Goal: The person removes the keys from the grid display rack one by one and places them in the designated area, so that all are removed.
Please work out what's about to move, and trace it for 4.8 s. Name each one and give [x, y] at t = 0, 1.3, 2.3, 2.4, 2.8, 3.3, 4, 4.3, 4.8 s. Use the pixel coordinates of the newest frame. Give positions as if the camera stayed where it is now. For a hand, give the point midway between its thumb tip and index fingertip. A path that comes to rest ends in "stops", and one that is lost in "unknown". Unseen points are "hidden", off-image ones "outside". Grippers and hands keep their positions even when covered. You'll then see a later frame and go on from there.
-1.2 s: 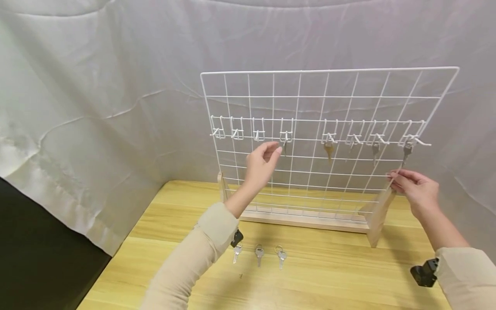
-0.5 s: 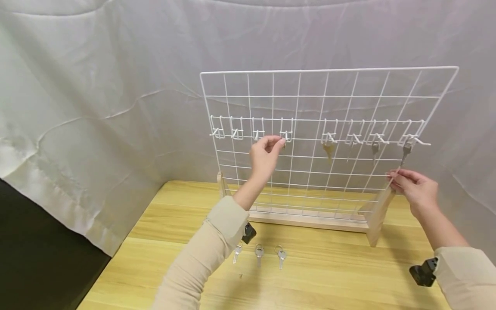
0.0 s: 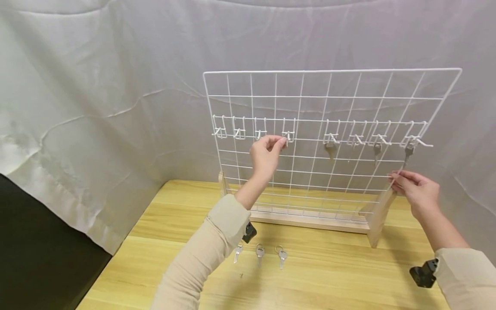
silver key with ring: [286, 146] [290, 159] [294, 226] [295, 231] [299, 251] [300, 259] [303, 261] stops
left hand: [286, 139] [287, 150] [293, 216] [293, 222] [299, 240] [301, 249] [303, 252] stops

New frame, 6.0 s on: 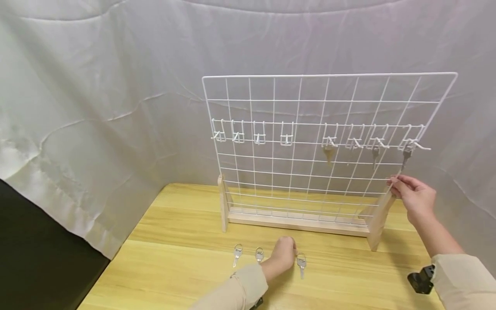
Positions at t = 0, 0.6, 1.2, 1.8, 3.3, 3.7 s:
left hand: [298, 252] [284, 202] [249, 170] [220, 155] [223, 154] [224, 154]
right hand: [393, 177] [395, 177] [394, 177] [394, 178] [383, 178] [355, 159]

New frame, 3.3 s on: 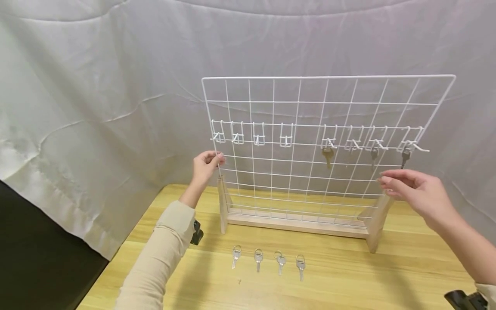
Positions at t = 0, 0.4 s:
right hand: [381, 179] [354, 160]

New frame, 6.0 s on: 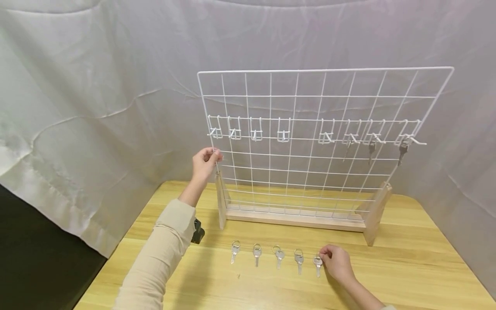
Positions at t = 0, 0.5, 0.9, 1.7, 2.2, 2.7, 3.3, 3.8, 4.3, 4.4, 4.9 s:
silver key with ring: [347, 149] [347, 149] [347, 149] [347, 149] [346, 151] [347, 152] [350, 154] [357, 154] [357, 172] [356, 180] [351, 213]
right hand: [322, 255] [322, 253] [331, 220] [353, 150] [352, 143] [353, 143] [357, 146] [363, 147] [363, 166] [362, 173] [357, 206]

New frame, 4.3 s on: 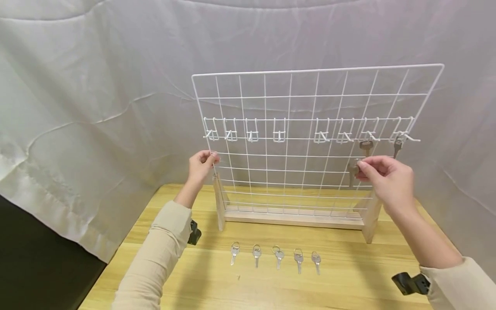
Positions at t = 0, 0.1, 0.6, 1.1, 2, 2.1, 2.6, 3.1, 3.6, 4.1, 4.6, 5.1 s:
silver key with ring: [353, 170] [352, 178] [349, 211] [347, 242] [339, 266] [338, 265] [336, 263] stops
right hand: [359, 164] [358, 171] [354, 204] [352, 233] [344, 258] [344, 258] [341, 258] [342, 257] [344, 265] [353, 234] [370, 174] [372, 141]

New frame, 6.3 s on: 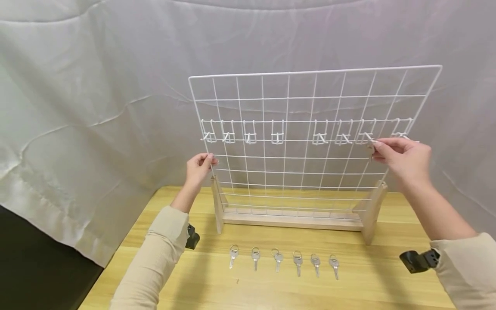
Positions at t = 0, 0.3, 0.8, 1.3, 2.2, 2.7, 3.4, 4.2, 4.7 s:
silver key with ring: [371, 152] [372, 153] [378, 154] [375, 180] [358, 233] [355, 256] [353, 270] [350, 266] [348, 266]
right hand: [375, 144] [379, 145] [385, 146] [381, 173] [363, 227] [357, 248] [356, 263] stops

